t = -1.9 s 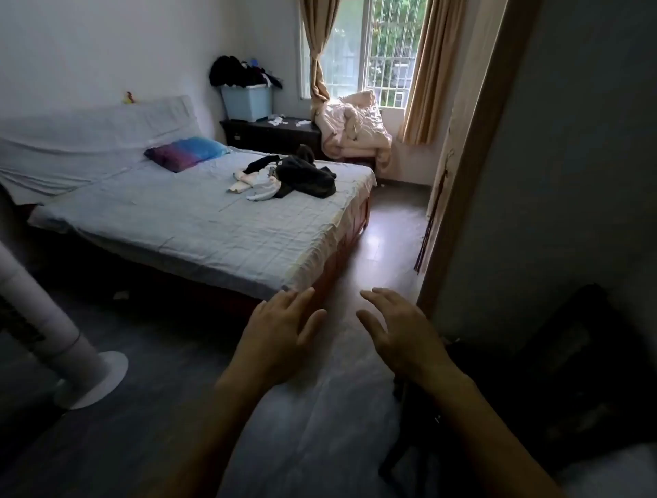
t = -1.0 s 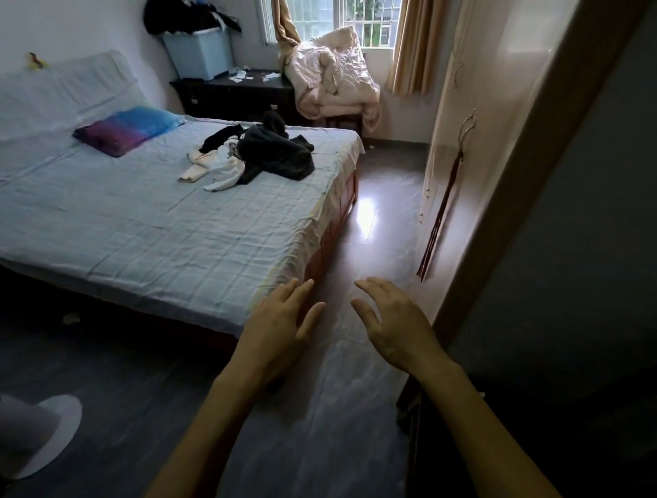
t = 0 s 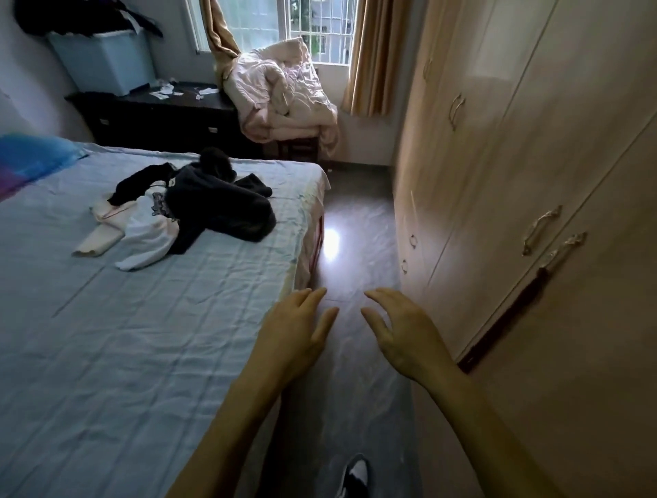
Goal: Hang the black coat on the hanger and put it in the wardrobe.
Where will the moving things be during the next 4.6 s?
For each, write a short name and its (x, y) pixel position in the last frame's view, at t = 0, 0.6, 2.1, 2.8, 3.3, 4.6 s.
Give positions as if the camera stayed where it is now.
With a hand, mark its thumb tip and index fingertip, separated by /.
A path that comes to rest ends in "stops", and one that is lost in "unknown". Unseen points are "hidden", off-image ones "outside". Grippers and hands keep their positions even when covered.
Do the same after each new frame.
left hand: (335, 305)/(324, 285) (340, 179)/(328, 177) (359, 96)/(352, 105) (343, 85)/(337, 89) (325, 78)/(317, 82) (235, 90)/(231, 97)
right hand: (363, 308)/(364, 286) (353, 180)/(352, 174) (368, 103)/(367, 103) (349, 88)/(349, 89) (328, 76)/(324, 78) (227, 90)/(223, 96)

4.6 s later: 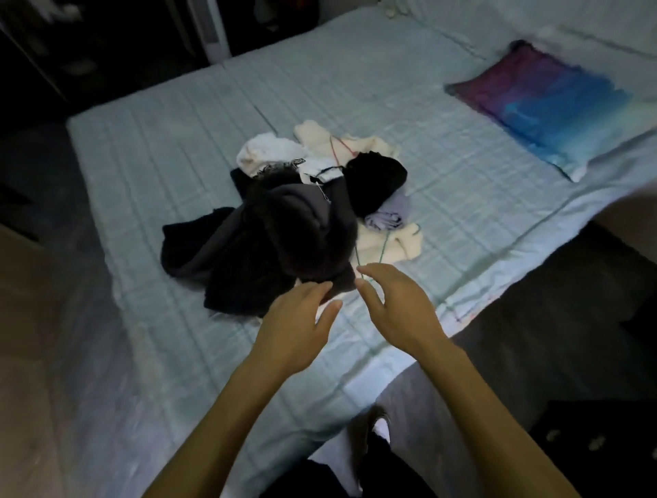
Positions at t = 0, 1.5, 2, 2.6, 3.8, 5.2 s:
black fur-collared coat: (272, 241) (275, 247) (276, 232) (281, 246) (386, 143) (394, 188)
left hand: (336, 299)/(330, 281) (291, 236)/(294, 219) (291, 204)/(288, 204) (342, 243)/(334, 247) outside (334, 150)/(329, 140)
right hand: (359, 280)/(358, 269) (314, 222)/(316, 221) (311, 189)/(315, 203) (328, 209)/(334, 205) outside (425, 11)/outside

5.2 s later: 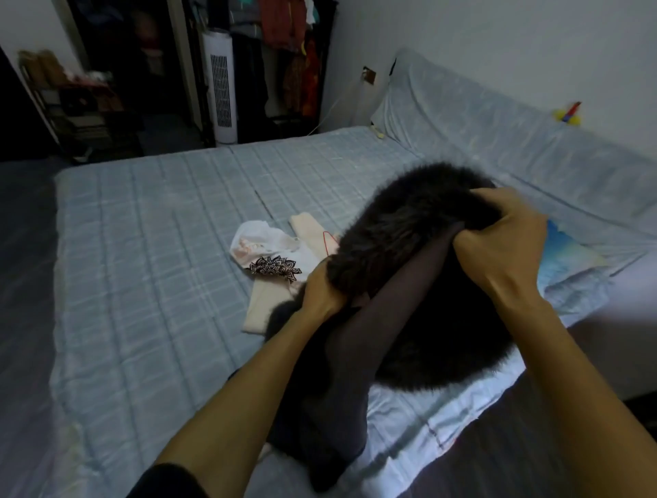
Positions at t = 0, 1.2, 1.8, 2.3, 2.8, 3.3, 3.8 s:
black fur-collared coat: (395, 313) (375, 338) (364, 341) (371, 346) (392, 357) (384, 327) (356, 260)
green clothes hanger: hidden (393, 328) (386, 325) (381, 323) (435, 258) (460, 237) (452, 247)
left hand: (350, 280)/(344, 266) (367, 306)/(359, 307) (370, 312)/(362, 308) (370, 306)/(363, 300) (367, 300)/(368, 284) (367, 205)/(368, 197) (341, 111)/(340, 112)
right hand: (462, 220)/(455, 186) (388, 323)/(386, 330) unknown

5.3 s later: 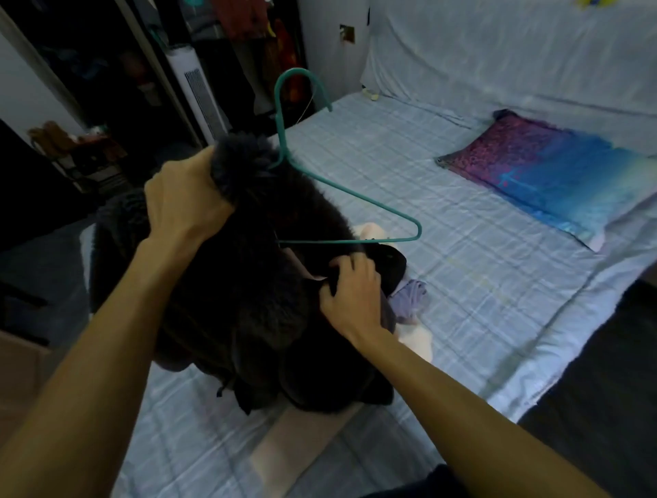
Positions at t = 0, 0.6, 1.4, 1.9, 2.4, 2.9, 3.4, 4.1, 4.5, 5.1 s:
black fur-collared coat: (251, 282) (253, 288) (244, 264) (235, 238) (279, 250) (265, 234) (227, 237) (210, 293) (84, 381) hidden
green clothes hanger: (298, 190) (253, 185) (174, 41) outside outside outside outside outside outside hidden
left hand: (248, 176)/(230, 153) (200, 189)/(170, 208) (147, 115)/(135, 131) (105, 70)/(84, 108) outside (76, 63)/(73, 98) (50, 68)/(70, 103) (33, 118)/outside outside unknown
right hand: (325, 288)/(333, 267) (388, 217)/(391, 206) (207, 175)/(207, 132) (309, 94)/(311, 78) (325, 65)/(326, 72) (343, 65)/(363, 61) (300, 30)/(327, 56) (289, 89)/(260, 60) outside unknown

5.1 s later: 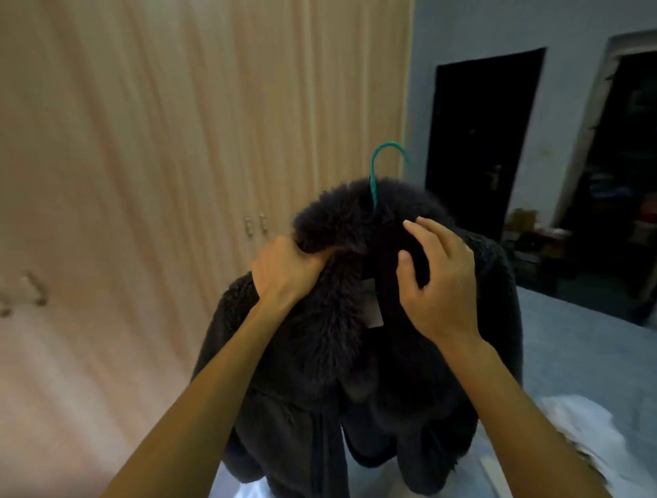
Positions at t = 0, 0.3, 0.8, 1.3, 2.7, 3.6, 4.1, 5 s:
black fur-collared coat: (359, 344) (222, 376) outside outside outside outside outside (74, 335)
green clothes hanger: (374, 187) (227, 198) outside outside outside outside outside (91, 241)
wooden wardrobe door, right-hinged: (97, 226) (97, 226) (97, 226) (97, 226) (43, 239) (76, 236) (128, 226) (179, 222)
left hand: (347, 240)/(312, 259) (203, 256)/(168, 281) outside outside outside outside outside (72, 272)/(48, 290)
right hand: (403, 250)/(408, 221) (268, 269)/(270, 237) outside outside (21, 290)/(41, 295) (47, 305)/(61, 311) (96, 307)/(143, 281) (188, 282)/(204, 247)

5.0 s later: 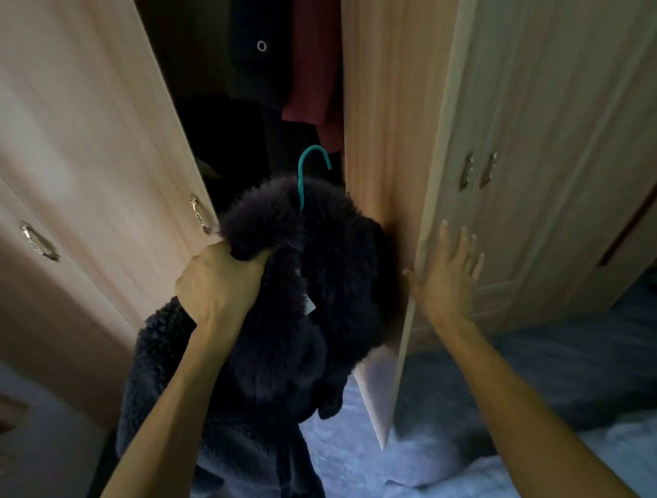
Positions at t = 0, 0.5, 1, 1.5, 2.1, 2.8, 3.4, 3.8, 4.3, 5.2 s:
black fur-collared coat: (267, 339) (240, 336) (80, 321) (51, 262) (92, 215) outside outside outside outside (95, 17)
green clothes hanger: (301, 190) (255, 174) (41, 139) (24, 135) (54, 110) outside outside outside outside outside
wooden wardrobe door, right-hinged: (406, 164) (395, 109) stops
wooden wardrobe door, left-hinged: (97, 144) (97, 144) (97, 144) (10, 30) (42, 36) outside outside outside stops
left hand: (273, 239)/(243, 257) (230, 224)/(205, 252) (25, 211)/(4, 251) (10, 191)/outside (47, 159)/(21, 186) outside outside outside outside outside
right hand: (405, 270)/(448, 221) (317, 226)/(331, 184) (155, 150)/(183, 125) (106, 96)/(150, 98) (134, 103)/(171, 91) (19, 154)/(78, 118) outside outside outside outside

